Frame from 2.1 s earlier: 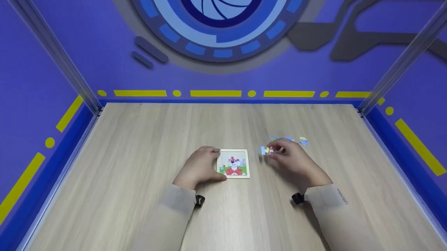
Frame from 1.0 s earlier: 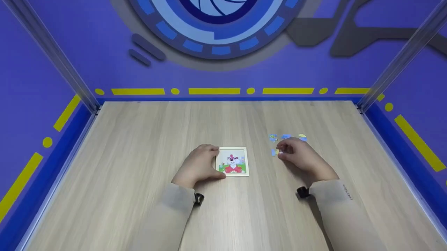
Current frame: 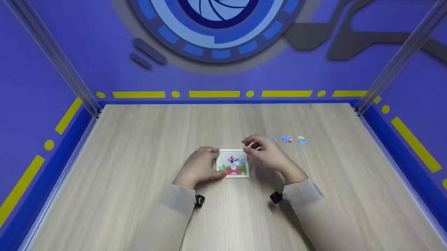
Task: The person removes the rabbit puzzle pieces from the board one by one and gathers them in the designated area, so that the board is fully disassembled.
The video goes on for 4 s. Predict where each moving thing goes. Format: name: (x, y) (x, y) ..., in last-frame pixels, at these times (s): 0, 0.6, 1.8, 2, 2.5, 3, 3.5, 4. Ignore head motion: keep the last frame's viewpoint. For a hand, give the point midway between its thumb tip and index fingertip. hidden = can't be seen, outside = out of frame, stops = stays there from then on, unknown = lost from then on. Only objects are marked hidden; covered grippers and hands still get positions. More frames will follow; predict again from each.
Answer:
rabbit face puzzle piece: (233, 162) (233, 162) (232, 162) (233, 162) (233, 160) (233, 159) (235, 157) (251, 154)
right hand: (246, 149) (238, 158) (236, 166) (236, 166) (236, 164) (236, 162) (241, 162) (257, 159)

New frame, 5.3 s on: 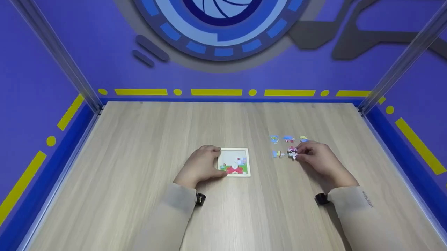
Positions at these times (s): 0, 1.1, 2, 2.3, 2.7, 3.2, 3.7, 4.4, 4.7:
right hand: (298, 158) (295, 156) (251, 147) (242, 155) (240, 162) (241, 164) stops

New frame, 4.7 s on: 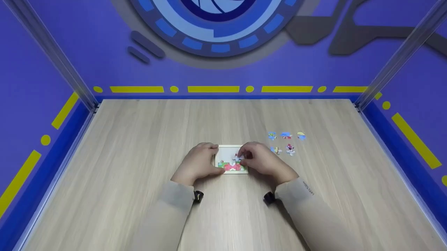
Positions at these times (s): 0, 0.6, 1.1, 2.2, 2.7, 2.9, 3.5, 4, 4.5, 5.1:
pale blue and white puzzle piece: (237, 158) (241, 150) (258, 148) (295, 147) (303, 149) stops
right hand: (241, 162) (246, 155) (263, 153) (300, 149) (307, 152) (307, 154) (302, 150) (282, 143) (258, 144) (236, 146)

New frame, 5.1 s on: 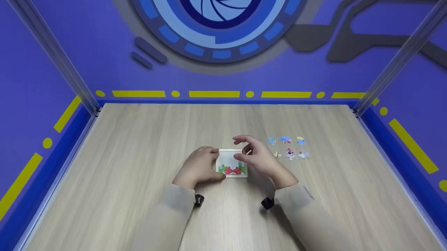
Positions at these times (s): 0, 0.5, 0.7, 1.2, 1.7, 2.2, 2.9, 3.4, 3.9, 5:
green corner puzzle piece: (222, 169) (222, 169) (222, 169) (223, 169) (223, 169) (223, 169) (224, 169) (223, 168) (226, 165) (268, 163)
right hand: (236, 150) (231, 162) (228, 167) (227, 169) (226, 170) (228, 170) (228, 172) (227, 171) (233, 167) (274, 168)

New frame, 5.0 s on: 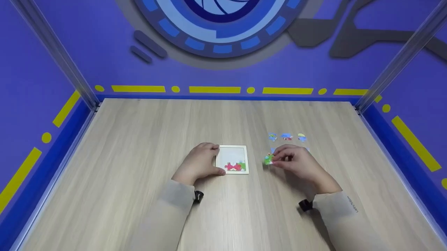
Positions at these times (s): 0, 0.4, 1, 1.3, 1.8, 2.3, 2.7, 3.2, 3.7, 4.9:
green corner puzzle piece: (269, 160) (273, 162) (277, 165) stops
right hand: (274, 165) (279, 168) (283, 172) (284, 171) (284, 171) (277, 166) (263, 159) (243, 152) (237, 157) (234, 170)

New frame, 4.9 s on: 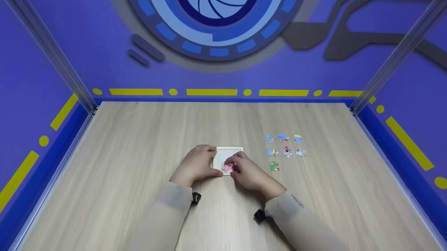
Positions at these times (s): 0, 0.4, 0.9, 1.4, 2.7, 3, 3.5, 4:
red and white puzzle piece: (228, 168) (228, 167) (229, 167) (226, 165) (281, 156) (290, 154) (292, 160) (291, 166)
right hand: (231, 171) (231, 171) (231, 170) (232, 169) (287, 161) (295, 159) (296, 163) (294, 169)

